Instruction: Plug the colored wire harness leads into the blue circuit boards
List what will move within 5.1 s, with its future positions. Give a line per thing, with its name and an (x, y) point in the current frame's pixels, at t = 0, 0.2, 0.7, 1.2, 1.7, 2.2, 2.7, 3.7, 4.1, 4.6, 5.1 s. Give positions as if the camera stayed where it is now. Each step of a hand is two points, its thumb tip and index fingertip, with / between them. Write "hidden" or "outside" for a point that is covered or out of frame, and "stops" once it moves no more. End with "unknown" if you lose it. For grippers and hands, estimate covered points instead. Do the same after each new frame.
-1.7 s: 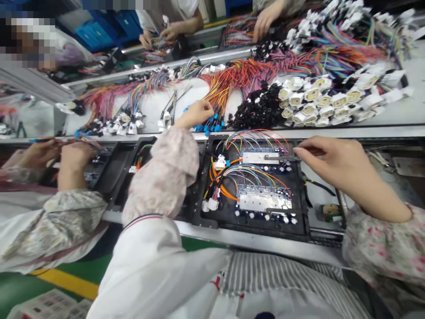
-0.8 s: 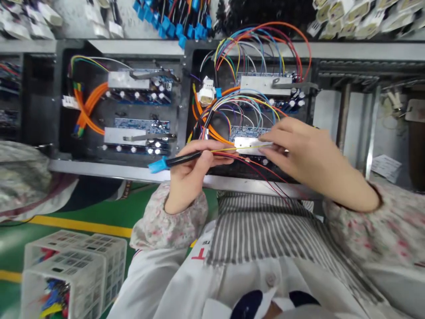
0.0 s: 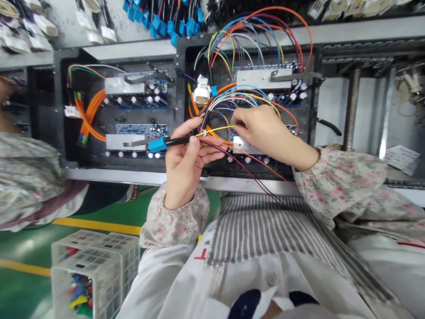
wire harness with blue connector: (198, 136) (198, 135) (202, 133) (208, 121) (209, 119) (204, 115) (204, 116) (160, 111) (157, 115) stops
wire harness with black connectors: hidden hidden hidden hidden hidden hidden hidden hidden hidden outside (141, 18)
left hand: (199, 134)/(201, 121) (199, 132)/(202, 121) (209, 132)/(209, 126) (218, 120)/(218, 106) (213, 116)/(222, 105) (208, 114)/(211, 103) (207, 112)/(212, 105) (167, 133)/(171, 120) (145, 20)/(157, 24) outside (134, 4)/(149, 12)
right hand: (239, 123)/(232, 128) (238, 123)/(231, 128) (304, 135)/(308, 141) (314, 129)/(316, 128) (298, 142)/(302, 147) (305, 137)/(306, 139) (297, 140)/(304, 144) (243, 132)/(244, 136) (256, 116)/(266, 125) (260, 24)/(268, 36) (163, 35)/(177, 63)

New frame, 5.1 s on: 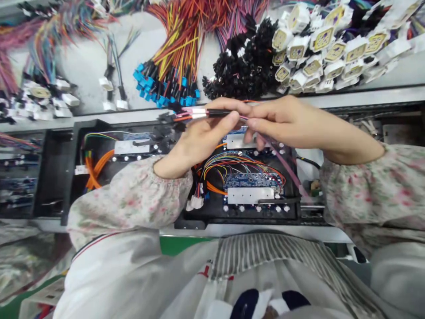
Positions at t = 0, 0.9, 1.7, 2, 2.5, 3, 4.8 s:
wire harness with black connectors: (232, 114) (204, 115) (203, 114) (201, 112) (201, 112) (199, 112) (198, 113)
left hand: (241, 113)/(242, 111) (210, 110)/(208, 111) (209, 109)/(207, 107) (208, 106)/(205, 107) (207, 106)/(205, 106) (206, 110)/(206, 104) (199, 111)/(204, 106)
right hand: (247, 124)/(253, 141) (242, 119)/(237, 123) (239, 121)/(233, 128) (238, 125)/(239, 132) (238, 123)/(235, 128) (255, 119)/(251, 122) (247, 128)/(248, 136)

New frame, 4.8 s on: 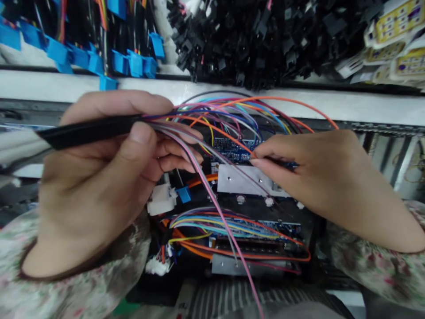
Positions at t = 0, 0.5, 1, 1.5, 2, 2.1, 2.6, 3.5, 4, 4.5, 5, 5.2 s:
wire harness with black connectors: (147, 122) (150, 129) (159, 121) (159, 118) (162, 118) (158, 121) (172, 114) (168, 105) (172, 106) (173, 108) (169, 112) (174, 111)
left hand: (151, 117)/(166, 103) (172, 124)/(166, 119) unknown
right hand: (265, 155)/(267, 173) (340, 154)/(341, 164) (306, 159)/(302, 160) (304, 159)/(294, 159) (306, 162)/(296, 164) (292, 161)/(285, 163) (253, 146)/(246, 153) (248, 140)/(245, 152) (250, 146)/(246, 153) (247, 146)/(244, 152) (265, 159)/(258, 168) (267, 148)/(262, 154)

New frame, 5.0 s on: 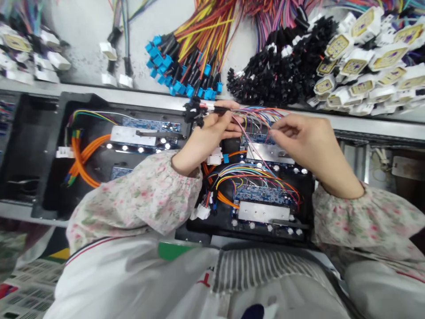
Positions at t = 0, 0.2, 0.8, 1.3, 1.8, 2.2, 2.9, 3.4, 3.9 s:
wire harness with black connectors: (231, 112) (231, 111) (230, 111) (227, 109) (225, 108) (225, 109) (233, 116) (236, 117) (238, 120)
left hand: (231, 112)/(239, 111) (232, 112)/(239, 108) (231, 111)/(239, 107) (233, 110)/(239, 108) (239, 109)/(239, 106) (241, 111)/(238, 107) (234, 124)/(246, 112) (228, 130)/(247, 116) (229, 126)/(244, 113)
right hand: (272, 134)/(269, 139) (273, 130)/(271, 132) (271, 131)/(267, 136) (291, 141)/(289, 145) (299, 139)/(296, 141) (297, 140)/(295, 143) (267, 130)/(265, 133) (262, 132)/(261, 136) (260, 136)/(258, 140)

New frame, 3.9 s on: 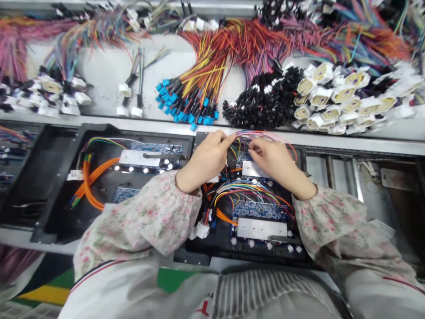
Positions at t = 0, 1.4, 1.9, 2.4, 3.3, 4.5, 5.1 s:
wire harness with black connectors: (234, 140) (259, 130) stops
wire harness with black connectors: hidden outside (308, 239) (322, 243) (305, 235) (287, 212) (282, 211)
left hand: (225, 146)/(238, 135) (272, 161)/(266, 137) unknown
right hand: (253, 154)/(251, 158) outside/(396, 219) (323, 262)/(294, 209) (347, 265)/(338, 259) (341, 251)/(335, 253) (325, 243)/(317, 242) (325, 221)/(322, 224)

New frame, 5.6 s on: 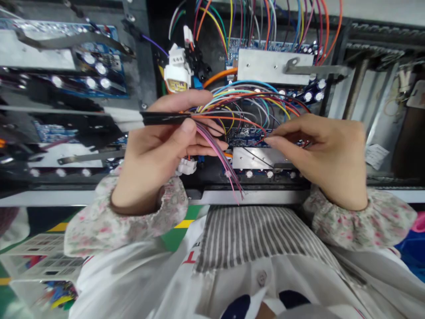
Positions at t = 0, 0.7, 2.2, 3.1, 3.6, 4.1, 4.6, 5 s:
wire harness with black connectors: (191, 118) (198, 115) (193, 118) (192, 116) (197, 119) (201, 119) (198, 118) (195, 119)
left hand: (197, 124)/(211, 99) (204, 123)/(213, 97) (205, 123)/(216, 103) (204, 120)/(209, 105) (207, 117)/(212, 109) (208, 122)/(219, 112) (214, 131)/(218, 113) (207, 121)/(215, 113)
right hand: (263, 143)/(263, 147) (256, 132)/(252, 135) (289, 138)/(290, 140) (289, 142)/(286, 146) (258, 151)/(254, 157) (265, 135)/(256, 138) (262, 131)/(257, 138) (257, 149)/(257, 156)

